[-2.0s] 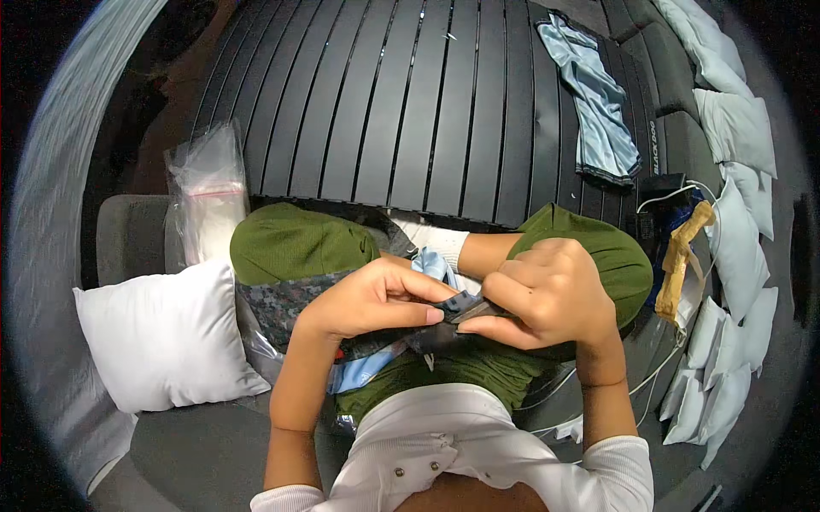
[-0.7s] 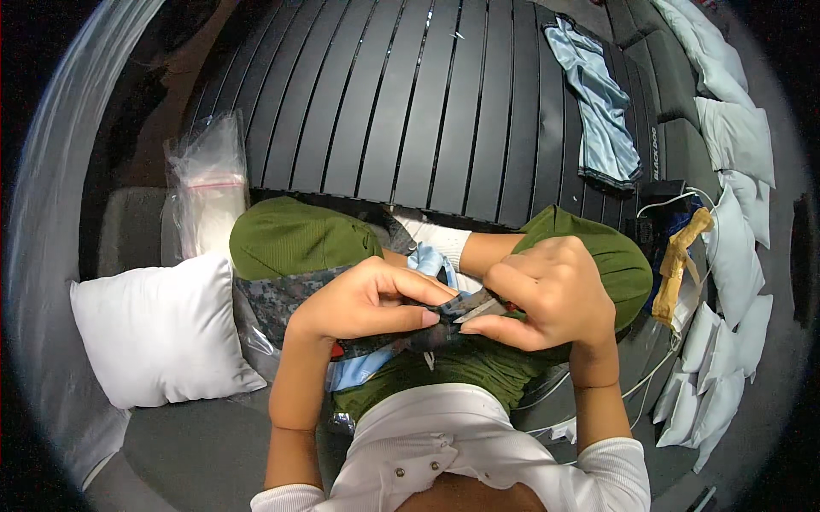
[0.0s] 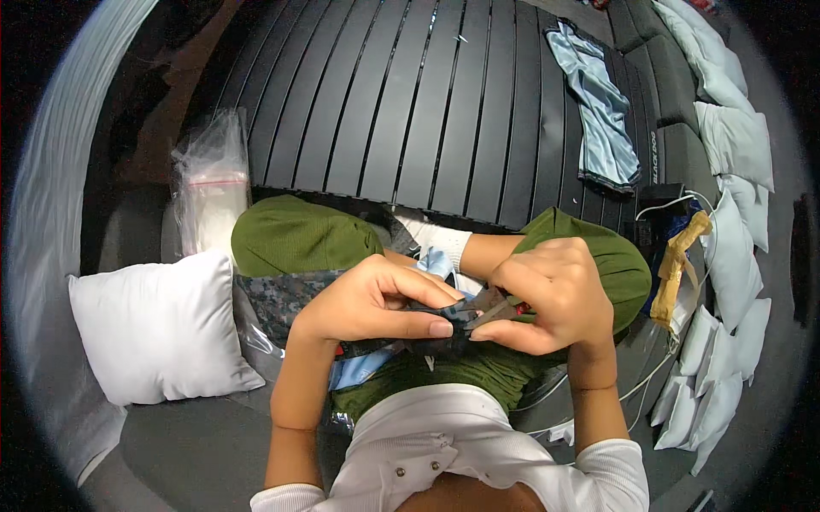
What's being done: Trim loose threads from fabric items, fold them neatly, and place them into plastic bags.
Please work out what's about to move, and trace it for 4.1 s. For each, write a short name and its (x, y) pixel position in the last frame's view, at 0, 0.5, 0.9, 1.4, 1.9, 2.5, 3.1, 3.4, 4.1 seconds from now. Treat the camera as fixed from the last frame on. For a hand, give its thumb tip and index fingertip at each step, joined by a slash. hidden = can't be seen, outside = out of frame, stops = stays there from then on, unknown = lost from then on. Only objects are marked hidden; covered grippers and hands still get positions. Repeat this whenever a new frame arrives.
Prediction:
red thread snips: (505, 307) (499, 310) (496, 307) (496, 304) (494, 304) (496, 302) (494, 299) stops
left hand: (437, 339)/(454, 319) (449, 331)/(456, 321) (451, 316)/(458, 313) (447, 321)/(457, 310) (443, 322)/(456, 309) (443, 318)/(455, 307) (440, 313)/(452, 302) (439, 316)/(451, 305) (436, 319)/(454, 301)
right hand: (481, 333)/(514, 290) (474, 340)/(505, 299) (476, 331)/(510, 300) (474, 331)/(511, 293) (472, 325)/(513, 296) (476, 323)/(510, 291) (471, 316)/(517, 292) stops

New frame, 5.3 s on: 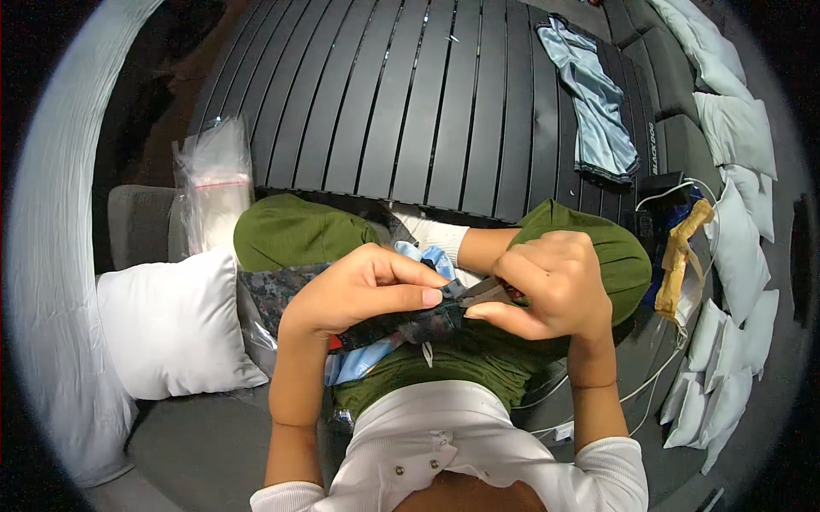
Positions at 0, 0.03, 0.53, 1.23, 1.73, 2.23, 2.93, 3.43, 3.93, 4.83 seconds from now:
left hand: (430, 301)/(446, 294) (430, 302)/(445, 295) (433, 304)/(450, 295) (431, 302)/(449, 296) (435, 301)/(453, 289) (430, 308)/(448, 299) stops

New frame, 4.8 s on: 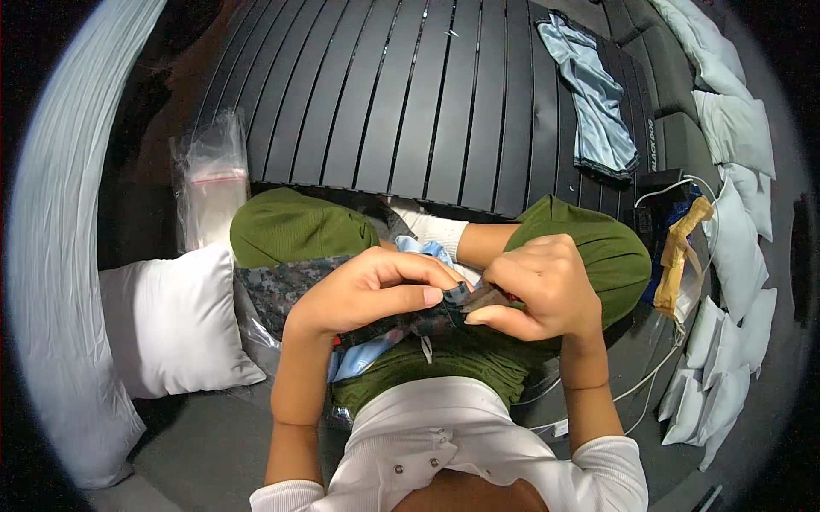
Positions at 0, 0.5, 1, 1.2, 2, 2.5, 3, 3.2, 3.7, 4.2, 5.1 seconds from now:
red thread snips: (496, 297) (487, 289) (480, 282) (475, 274) (502, 278) (493, 277) (488, 284) (497, 291) (507, 302) (499, 302) (527, 175)
camouflage fabric with red emblem: (307, 288) (306, 290) (330, 295) (336, 299) (323, 299) (314, 293) (308, 289) (305, 288) (303, 286) (301, 286) (381, 279)
left hand: (434, 299)/(451, 301) (434, 301)/(450, 304) (451, 288)/(470, 285) (448, 280)/(473, 263) (451, 283)/(462, 285) (448, 286)/(455, 282) (438, 282)/(450, 290) (439, 285)/(449, 293) (436, 290)/(446, 301) (438, 294)/(446, 299) (401, 210)/(383, 227)

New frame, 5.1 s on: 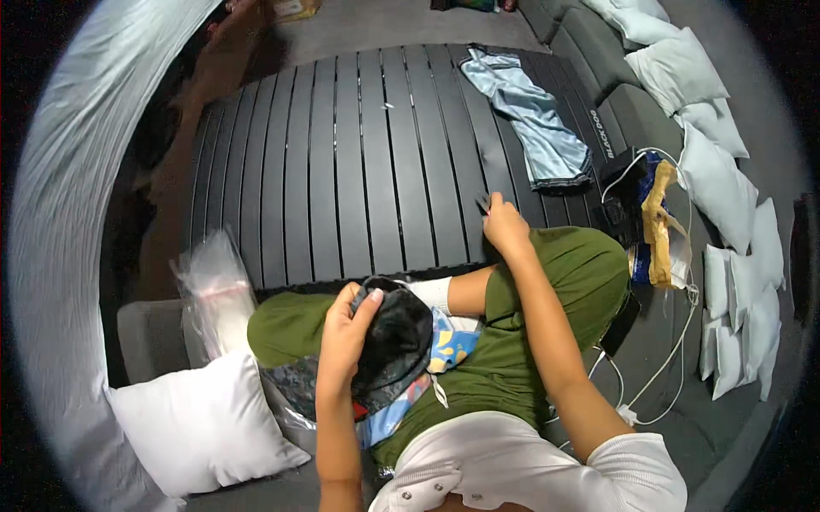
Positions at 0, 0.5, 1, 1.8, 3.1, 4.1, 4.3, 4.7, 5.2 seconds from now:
red thread snips: (491, 214) (505, 231) (505, 231) (505, 231) (505, 231) (505, 231) (505, 231) (493, 220) (511, 203)
camouflage fabric with red emblem: (378, 352) (313, 298) (256, 164) (369, 202) (381, 215) (364, 117) (349, 156) (381, 246) (383, 238)
left hand: (378, 292)/(368, 310) (293, 175)/(319, 166) (53, 209)/(67, 169) (274, 211)/(283, 221) (286, 241)/(276, 250) (373, 268)/(390, 255) (424, 272)/(438, 272) (303, 265)/(278, 257) (283, 212)/(279, 212)
right hand: (484, 217)/(495, 201) (429, 314)/(397, 263) (486, 181)/(471, 166) (464, 148)/(475, 156) (471, 166)/(480, 165) (262, 99)/(249, 79) (248, 214)/(234, 212) (489, 213)/(495, 215) (504, 198)/(508, 192)

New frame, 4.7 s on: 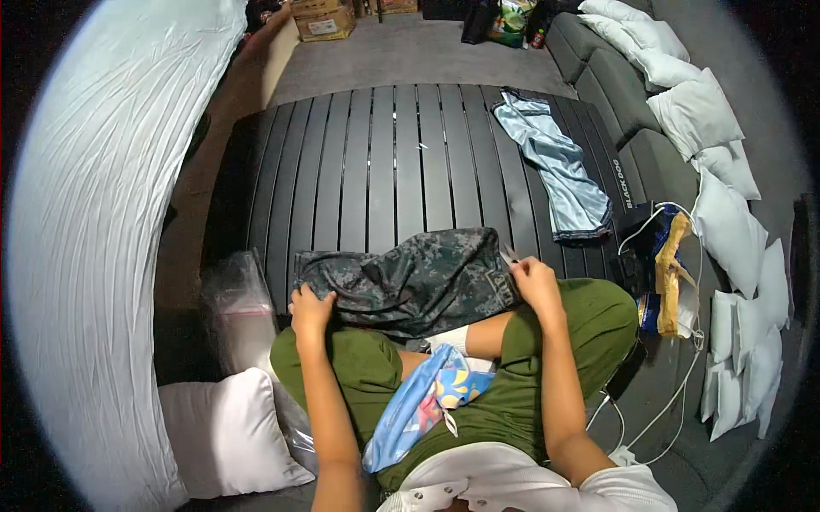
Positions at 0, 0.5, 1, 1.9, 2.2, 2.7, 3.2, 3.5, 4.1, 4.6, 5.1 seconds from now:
red thread snips: (518, 268) (536, 253) (546, 265) stops
camouflage fabric with red emblem: (407, 284) (410, 277) (406, 273) (403, 261) (403, 261) (394, 252) (417, 223) (406, 226) (423, 231) (458, 255) (432, 244)
left hand: (330, 297)/(304, 285) (313, 242)/(309, 241) (312, 260)/(304, 262) (297, 258)/(289, 245) (293, 258)/(283, 241) (250, 266)/(246, 255) (189, 269)/(183, 251) (197, 269)/(185, 249) (238, 275)/(231, 256) (278, 306)/(280, 290) (244, 297)/(245, 279)
right hand: (514, 262)/(520, 263) (529, 247)/(533, 241) (493, 256)/(504, 257) (497, 208)/(494, 199) (505, 206)/(503, 198) (531, 189)/(531, 184) (584, 154)/(591, 148) (593, 137)/(597, 129) (593, 152)/(594, 141) stops

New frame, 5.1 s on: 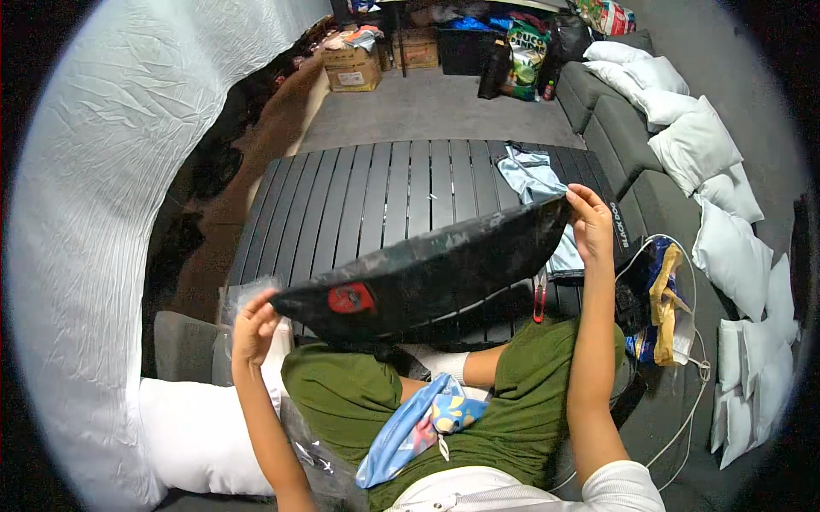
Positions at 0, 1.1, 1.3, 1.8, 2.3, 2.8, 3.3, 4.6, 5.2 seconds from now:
camouflage fabric with red emblem: (429, 273) (383, 242) (375, 190) (390, 258) (398, 268) (401, 268) (405, 269) (409, 277) (394, 278)
left hand: (269, 306)/(271, 292) (260, 222)/(263, 222) (241, 224)/(243, 222) (261, 236)/(263, 235) (303, 237)/(295, 235) (360, 279)/(327, 268) (354, 278)/(326, 268) (320, 272)/(307, 257) (307, 249)/(304, 251)
right hand: (570, 195)/(571, 186) (512, 194)/(508, 184) (532, 176)/(530, 169) (529, 188)/(531, 178) (489, 204)/(488, 194) (495, 283)/(508, 277) (514, 274)/(512, 269) (500, 216)/(499, 206) (487, 208)/(489, 209)

